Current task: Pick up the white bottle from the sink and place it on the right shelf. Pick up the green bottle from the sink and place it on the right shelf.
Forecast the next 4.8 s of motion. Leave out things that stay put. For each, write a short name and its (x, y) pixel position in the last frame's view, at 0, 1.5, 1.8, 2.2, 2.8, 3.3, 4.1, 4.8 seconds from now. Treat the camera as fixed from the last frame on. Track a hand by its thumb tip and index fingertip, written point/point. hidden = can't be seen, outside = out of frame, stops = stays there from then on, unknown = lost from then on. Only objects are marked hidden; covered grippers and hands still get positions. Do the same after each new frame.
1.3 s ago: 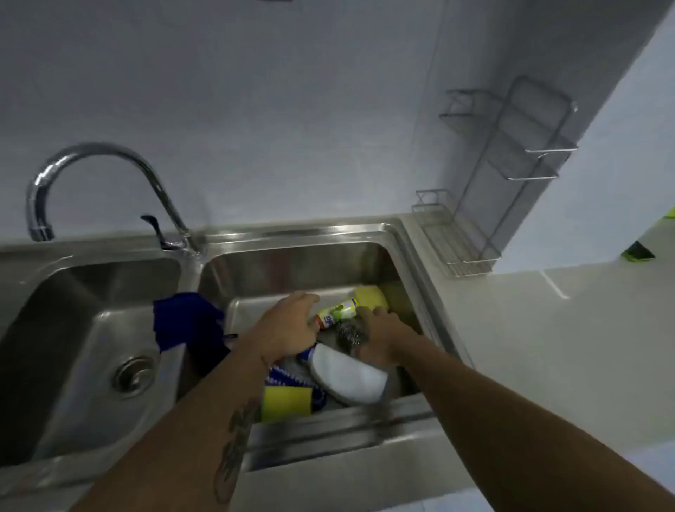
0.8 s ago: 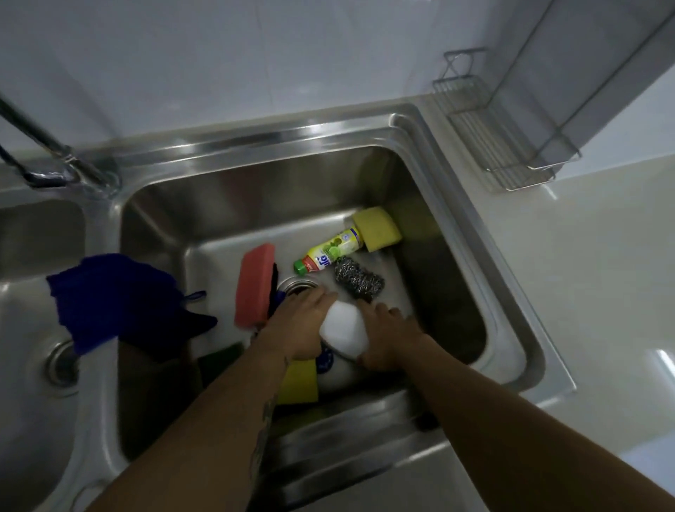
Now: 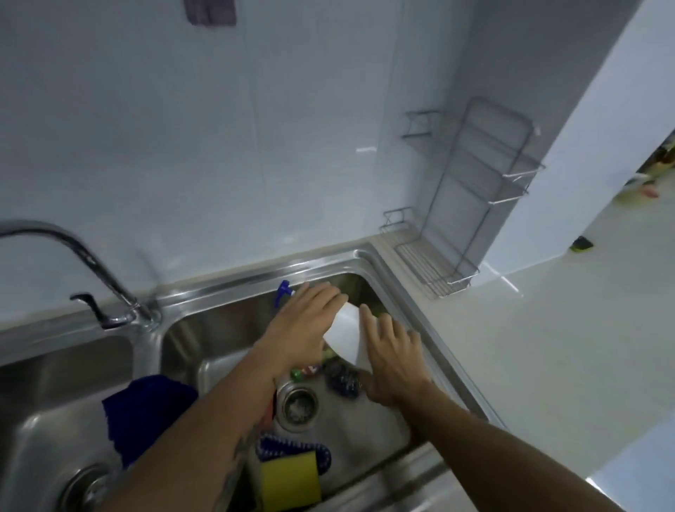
white pump bottle: (344, 331) (474, 84) (458, 84) (453, 69) stops
green-capped dish soap bottle: (310, 369) (310, 369) (310, 369) (310, 369) (310, 369) (327, 348) (325, 314) (417, 109)
left hand: (326, 339)/(346, 293) (469, 79)/(458, 50) (448, 90)/(440, 53) (430, 107)/(412, 89) (334, 261)/(318, 239) (319, 366)/(311, 344) (316, 321)/(317, 297) (440, 89)/(443, 44)
right hand: (353, 377)/(364, 305) (479, 140)/(469, 107) (460, 147)/(457, 110) (477, 139)/(469, 105) (379, 270)/(358, 240) (353, 357)/(342, 339) (349, 326)/(338, 293) (436, 136)/(448, 104)

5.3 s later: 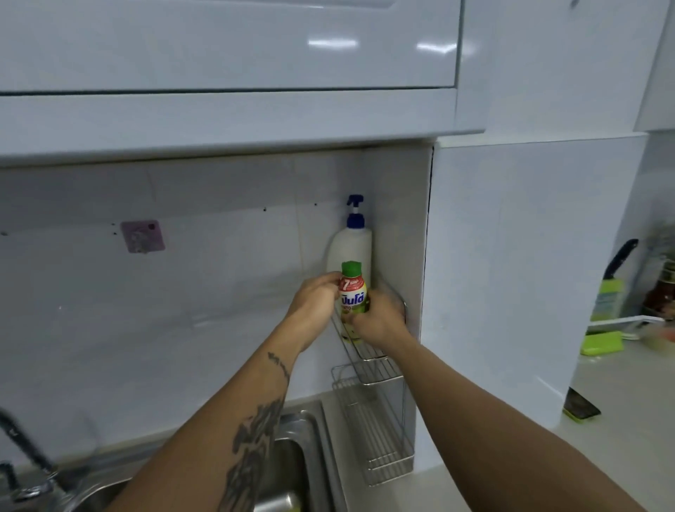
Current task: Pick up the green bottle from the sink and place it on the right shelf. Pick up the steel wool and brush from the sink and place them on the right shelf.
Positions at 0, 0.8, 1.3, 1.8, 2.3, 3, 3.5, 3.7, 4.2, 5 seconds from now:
green-capped dish soap bottle: (353, 298) (346, 283) (358, 292) stops
steel wool scrubber: outside outside outside outside outside outside outside outside outside (228, 509)
blue and white scrub brush: outside outside outside outside outside outside outside outside outside (264, 505)
left hand: (335, 292)/(349, 273) (259, 332)/(268, 326) (149, 481)/(162, 475) outside outside outside outside outside outside outside/(217, 498)
right hand: (342, 314)/(351, 306) (327, 307)/(345, 277) (196, 457)/(208, 409) outside outside outside outside outside outside outside/(275, 491)

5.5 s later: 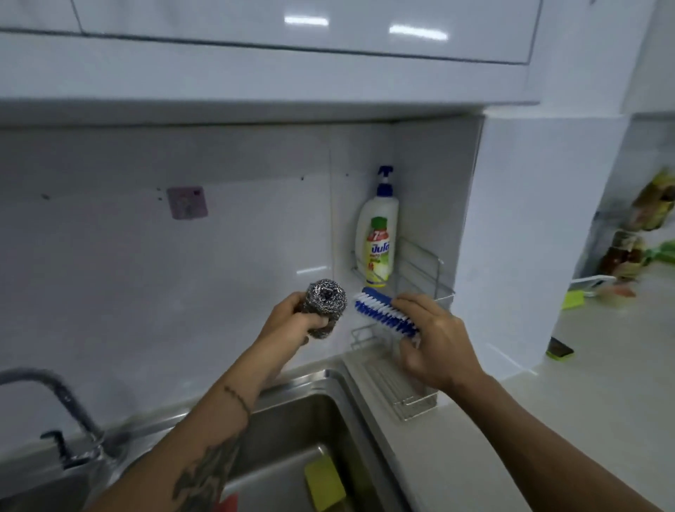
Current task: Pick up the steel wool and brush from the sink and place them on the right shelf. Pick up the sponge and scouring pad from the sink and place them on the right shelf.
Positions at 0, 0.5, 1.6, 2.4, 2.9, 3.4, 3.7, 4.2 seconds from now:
steel wool scrubber: (324, 304) (384, 270) (403, 285) stops
blue and white scrub brush: (386, 312) (415, 270) (425, 279) (418, 273) (426, 292) stops
left hand: (324, 320)/(322, 301) (393, 279)/(388, 258) (396, 288)/(408, 261) (386, 291)/(386, 284) (250, 394)/(258, 381) outside outside outside
right hand: (406, 344)/(392, 305) (430, 292)/(421, 271) (441, 290)/(429, 279) (447, 309)/(425, 275) (313, 415)/(297, 379) outside outside outside

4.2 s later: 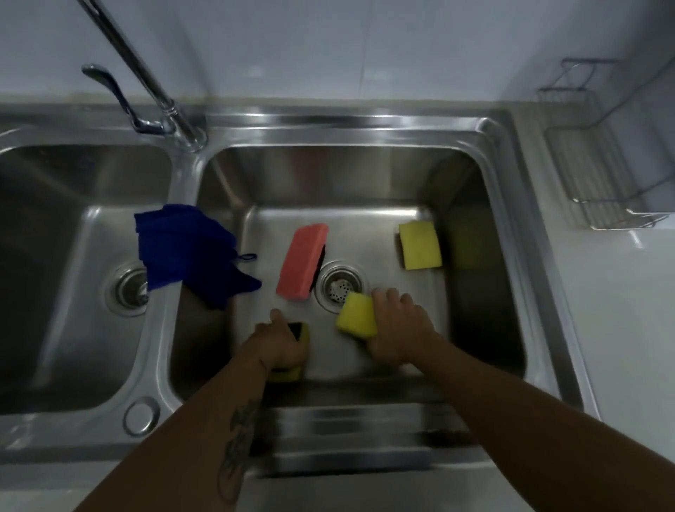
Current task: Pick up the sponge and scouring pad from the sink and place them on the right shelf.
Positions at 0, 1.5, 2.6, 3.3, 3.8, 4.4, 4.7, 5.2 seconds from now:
yellow sponge: (360, 315) (417, 239) (425, 219) (495, 184) outside (617, 80) (620, 73) (620, 73)
yellow sponge: (420, 245) hidden (404, 241) (447, 219) (610, 140) (565, 140) (571, 126) (571, 126)
yellow sponge with green pad: (292, 350) (397, 235) (411, 231) (467, 205) (642, 122) (583, 120) (591, 113) (591, 113)
red scouring pad with black handle: (303, 261) (303, 261) (311, 238) (375, 181) (550, 105) (541, 132) (548, 159) (616, 177)
left hand: (309, 343)/(272, 306) (391, 247)/(414, 216) (311, 286)/(327, 228) (355, 228)/(395, 143) (532, 142)/(569, 59) (544, 151)/(581, 81) (571, 155)/(590, 114) (656, 162)/outside
right hand: (372, 342)/(376, 301) (402, 264)/(418, 245) (405, 259)/(428, 220) (468, 247)/(518, 192) (637, 163)/outside (610, 149)/(652, 67) (647, 184)/outside (669, 235)/outside

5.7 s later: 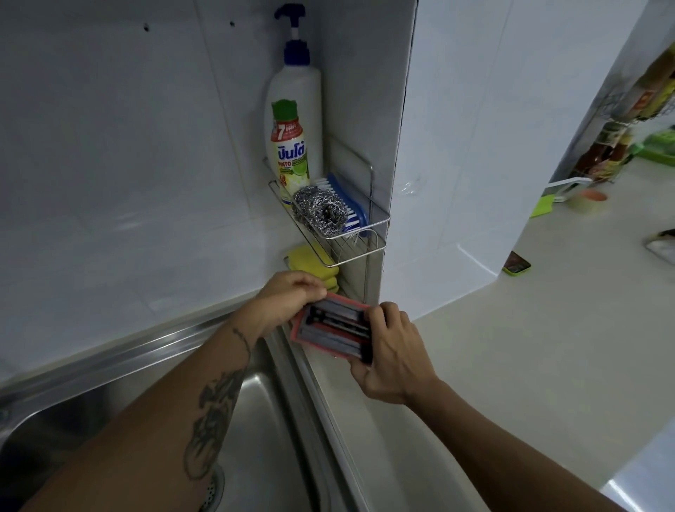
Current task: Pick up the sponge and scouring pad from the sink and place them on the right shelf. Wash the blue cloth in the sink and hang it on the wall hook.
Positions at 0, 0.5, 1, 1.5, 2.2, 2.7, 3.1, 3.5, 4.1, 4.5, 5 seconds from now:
red scouring pad with black handle: (334, 327) (339, 317) (334, 310) (332, 314) (325, 318) stops
left hand: (324, 294)/(326, 289) (306, 323)/(324, 311) (309, 314)/(321, 293) (284, 325)/(296, 299) outside outside outside outside outside outside outside
right hand: (348, 357)/(364, 319) (334, 328)/(363, 310) (340, 342)/(338, 322) (340, 347)/(337, 318) (65, 511)/(60, 480) outside outside/(71, 489) outside/(48, 492) outside/(84, 449) (40, 503)/(62, 413) (58, 450)/(23, 462)

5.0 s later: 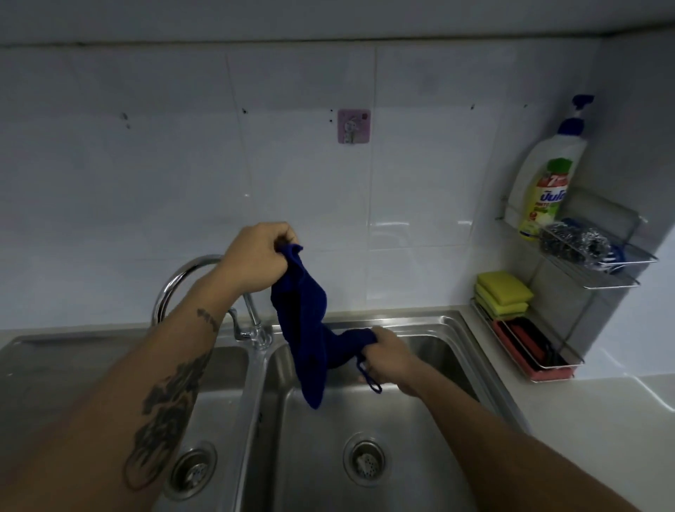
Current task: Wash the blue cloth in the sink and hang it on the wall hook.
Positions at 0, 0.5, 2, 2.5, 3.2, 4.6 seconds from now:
blue cloth: (311, 327) (337, 356) (303, 314) (334, 306) (325, 261) (329, 272)
left hand: (275, 262)/(298, 256) (299, 308)/(313, 291) (321, 213)/(327, 220) (324, 205)/(323, 223) (313, 172)/(309, 190) (320, 192)/(315, 209)
right hand: (371, 357)/(358, 356) (351, 272)/(346, 276) (354, 242)/(352, 228) (372, 193)/(369, 198) (359, 150)/(355, 150) (350, 178)/(348, 188)

